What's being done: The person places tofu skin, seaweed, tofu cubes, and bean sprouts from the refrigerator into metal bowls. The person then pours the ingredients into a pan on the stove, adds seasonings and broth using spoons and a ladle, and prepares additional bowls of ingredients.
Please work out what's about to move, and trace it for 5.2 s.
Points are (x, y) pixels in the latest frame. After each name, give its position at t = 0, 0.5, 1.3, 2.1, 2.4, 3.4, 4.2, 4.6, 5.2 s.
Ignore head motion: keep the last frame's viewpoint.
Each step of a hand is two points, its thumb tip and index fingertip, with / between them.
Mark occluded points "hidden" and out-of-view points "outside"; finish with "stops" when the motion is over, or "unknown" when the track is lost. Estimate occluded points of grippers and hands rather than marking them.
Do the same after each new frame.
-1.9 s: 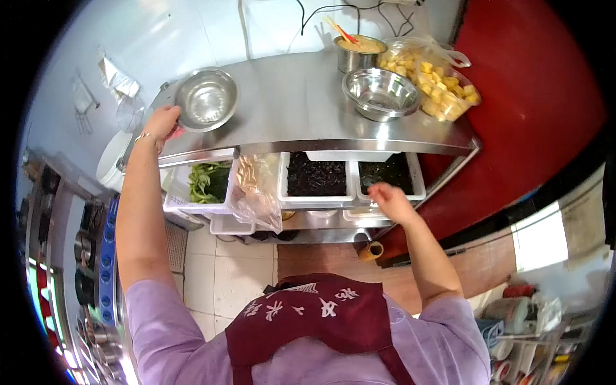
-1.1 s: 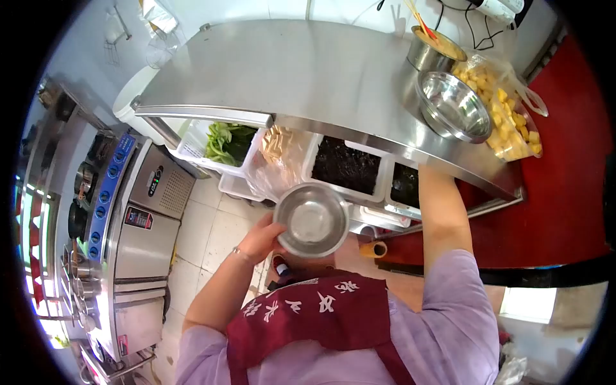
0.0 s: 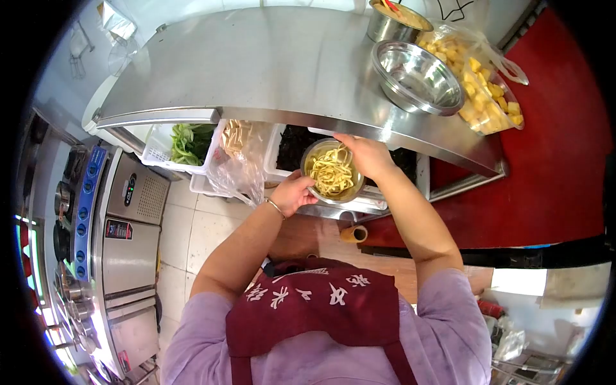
small metal bowl: (333, 171) (330, 167) (331, 171) (329, 177) (326, 185) (315, 204) (314, 204) (321, 206) (336, 209)
handful of yellow tofu skin strips: (331, 171) (330, 169) (331, 172) (330, 179) (325, 186) (316, 209) (319, 209) (325, 211) (340, 212)
left hand: (313, 180)/(315, 175) (311, 176)/(315, 171) (310, 179)/(313, 172) (308, 187)/(314, 180) (303, 191)/(307, 184) (280, 206)/(290, 209) (288, 204)/(298, 202) (295, 204)/(305, 204) (313, 205)/(322, 202)
right hand: (352, 150)/(343, 138) (363, 108)/(365, 96) (345, 155)/(337, 150) (382, 96)/(385, 94) (346, 163)/(347, 159) (349, 190)/(346, 171) (397, 175)/(399, 164) (398, 168)/(394, 167) (408, 172)/(406, 160)

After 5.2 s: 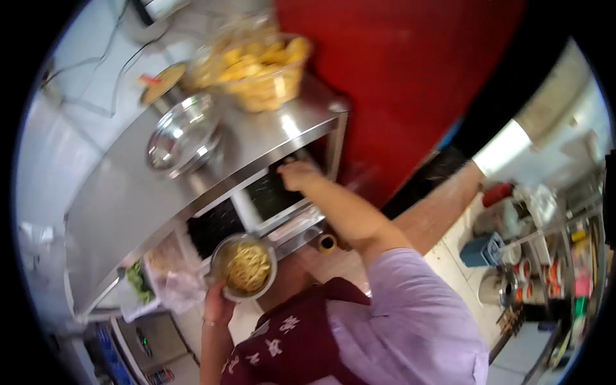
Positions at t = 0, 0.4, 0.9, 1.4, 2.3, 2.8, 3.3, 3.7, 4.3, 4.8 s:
small metal bowl: (244, 267) (260, 263) (289, 250) (298, 239) (298, 236) (295, 239) (287, 242) (290, 241) (285, 246) (284, 252)
handful of yellow tofu skin strips: (248, 267) (262, 265) (290, 256) (300, 243) (299, 241) (299, 250) (293, 254) (295, 252) (295, 252) (294, 262)
handful of green seaweed strips: hidden hidden hidden hidden (279, 189) (285, 235) (279, 238) (278, 240) (281, 246) (276, 253)
left hand: (222, 279)/(230, 270) (240, 273)/(248, 268) (270, 256)/(278, 254) (281, 244)/(289, 243) (281, 242)/(288, 242) (280, 248)/(286, 243) (275, 250)/(281, 243) (278, 251)/(282, 246) (271, 255)/(278, 250) (269, 263)/(275, 255)
right hand: (289, 182)/(281, 173) (292, 179)/(287, 178) (285, 155)/(283, 147) (275, 152)/(275, 139) (287, 186)/(281, 177) (299, 230)/(291, 217) (287, 240)/(287, 238) (296, 242)/(288, 233) (284, 212)/(283, 211) (292, 252)/(284, 246)

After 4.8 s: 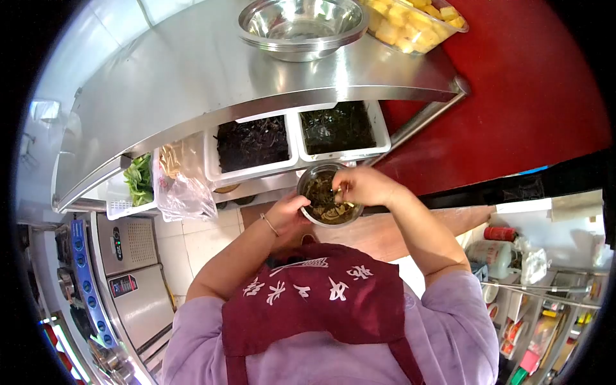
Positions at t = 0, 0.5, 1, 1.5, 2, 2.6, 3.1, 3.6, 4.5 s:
small metal bowl: (329, 194) (323, 188) (277, 199) (240, 211) (198, 226) (213, 230) (223, 217) (229, 203) (233, 187)
handful of yellow tofu skin strips: (336, 209) (334, 200) (291, 202) (255, 211) (213, 226) (224, 234) (233, 222) (241, 207) (245, 200)
handful of green seaweed strips: (322, 193) (316, 187) (270, 201) (232, 212) (191, 228) (206, 231) (216, 218) (223, 207) hidden
handful of black fungus shreds: hidden hidden hidden hidden hidden (255, 134) (257, 124) (254, 124) (219, 192)
left hand: (309, 200)/(317, 193) (298, 194)/(307, 191) (251, 215)/(257, 207) (219, 236)/(226, 220) (178, 246)/(188, 236) (188, 240)/(200, 229) (202, 224)/(213, 218) (209, 213)/(219, 212) (216, 201)/(223, 194)
right hand: (344, 197)/(338, 189) (338, 174)/(329, 164) (345, 137)/(346, 135) (345, 118)/(347, 113) (258, 157)/(254, 141) (260, 137)/(254, 131) (256, 130)/(256, 121) (252, 126)/(254, 119) (238, 186)/(229, 168)

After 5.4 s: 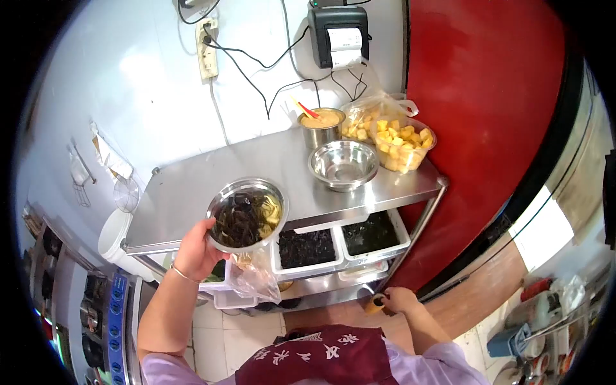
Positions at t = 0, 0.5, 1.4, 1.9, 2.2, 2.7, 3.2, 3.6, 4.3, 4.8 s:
small metal bowl: (247, 215) (257, 187) (253, 261) (262, 254) (273, 249) (289, 234) (281, 212) (261, 194) stops
handful of yellow tofu skin strips: (269, 212) (278, 186) (280, 258) (290, 252) (300, 247) (313, 233) (305, 211) (279, 197) stops
handful of black fungus shreds: (239, 218) (252, 191) (251, 262) (259, 255) (270, 249) (279, 236) (270, 222) (252, 204) stops
pair of yellow fried tofu cubes: hidden hidden hidden hidden (395, 130) (378, 111) (280, 197) (258, 186) stops
left hand: (212, 217)/(231, 224) (231, 192)/(241, 197) (221, 267)/(232, 256) (228, 260)/(241, 251) (240, 253)/(252, 242) (249, 233)/(259, 230) (246, 214)/(254, 213) (230, 200)/(236, 201) stops
right hand: (382, 300)/(386, 295) (393, 301)/(391, 296) (402, 152)/(395, 143) (401, 152)/(397, 142) (402, 140)/(400, 134) (384, 112)/(383, 109) (317, 150)/(316, 143) (351, 183)/(350, 177) stops

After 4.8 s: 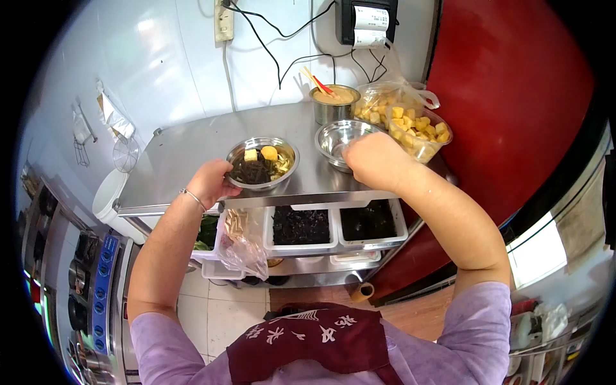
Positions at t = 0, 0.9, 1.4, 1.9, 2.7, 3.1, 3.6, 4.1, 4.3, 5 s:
small metal bowl: (262, 162) (257, 161) (257, 161) (257, 161) (261, 161) (241, 166) (244, 288) (263, 313) (277, 339) (435, 332)
handful of yellow tofu skin strips: (281, 166) hidden hidden hidden (282, 160) (264, 167) (265, 287) (281, 313) (297, 339) (452, 336)
handful of black fungus shreds: (252, 170) (255, 170) (255, 170) (255, 170) (255, 171) (236, 177) (244, 297) (262, 322) (277, 349) (432, 341)
pair of yellow fried tofu cubes: (260, 154) (258, 154) (258, 154) (258, 154) (261, 153) (238, 154) (241, 274) (259, 300) (274, 328) (436, 322)
glass refrigerator door: (568, 198) (568, 198) (568, 198) (568, 198) hidden hidden hidden (525, 230) (542, 235) (555, 292)

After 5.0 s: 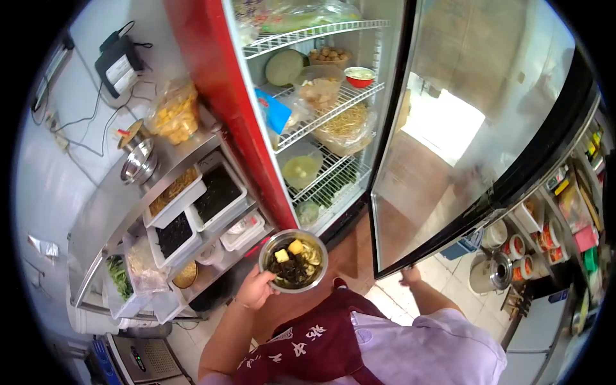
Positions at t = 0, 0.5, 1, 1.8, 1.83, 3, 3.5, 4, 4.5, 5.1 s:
small metal bowl: (294, 261) (337, 182) (342, 160) (347, 151) stops
handful of yellow tofu skin strips: (312, 256) (352, 175) (355, 150) (360, 142) (360, 141) hidden hidden hidden hidden hidden
handful of black fungus shreds: (290, 271) (335, 189) (341, 164) (347, 155) (347, 155) hidden hidden hidden hidden hidden
pair of yellow fried tofu cubes: (289, 251) (332, 174) (338, 152) (343, 144) (343, 144) hidden hidden hidden hidden hidden
glass refrigerator door: (472, 144) (455, 122) stops
handful of bean sprouts: hidden hidden hidden (347, 119) (347, 119) (344, 141) stops
left hand: (273, 275)/(275, 261) (324, 184)/(323, 178) (332, 159)/(331, 156) (339, 150)/(340, 148) (340, 149)/(340, 147) (338, 152)/(337, 150) (338, 151)/(338, 150) (337, 150)/(338, 148) (336, 153)/(335, 150) (335, 155)/(333, 152)
right hand: (396, 273)/(401, 266) (342, 121)/(338, 113) (326, 119)/(320, 110) (350, 116)/(348, 112) (351, 116)/(349, 113) (346, 118)/(344, 115) (330, 130)/(328, 119) (342, 135)/(342, 133) (349, 134)/(340, 127) (329, 129)/(327, 122)

